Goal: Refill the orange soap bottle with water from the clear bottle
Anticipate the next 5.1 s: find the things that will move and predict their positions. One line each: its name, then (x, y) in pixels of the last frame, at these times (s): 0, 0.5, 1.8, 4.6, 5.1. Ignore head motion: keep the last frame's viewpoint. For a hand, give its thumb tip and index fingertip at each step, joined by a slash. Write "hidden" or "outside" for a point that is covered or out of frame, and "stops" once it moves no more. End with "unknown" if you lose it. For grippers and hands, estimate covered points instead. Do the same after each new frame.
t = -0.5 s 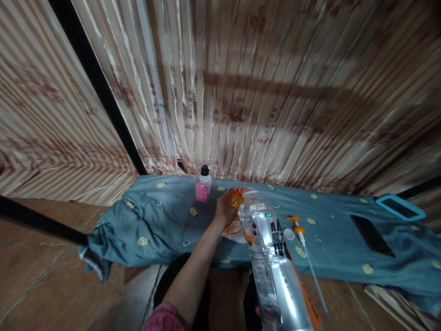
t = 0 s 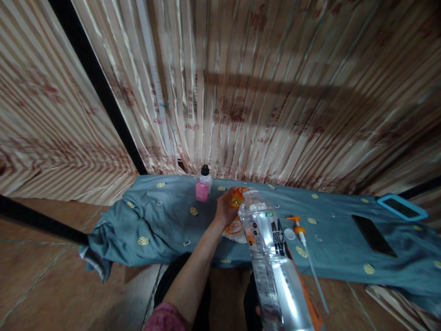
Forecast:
right hand: (288, 297)/(273, 282) (294, 292)/(283, 269) (292, 290)/(273, 276) unknown

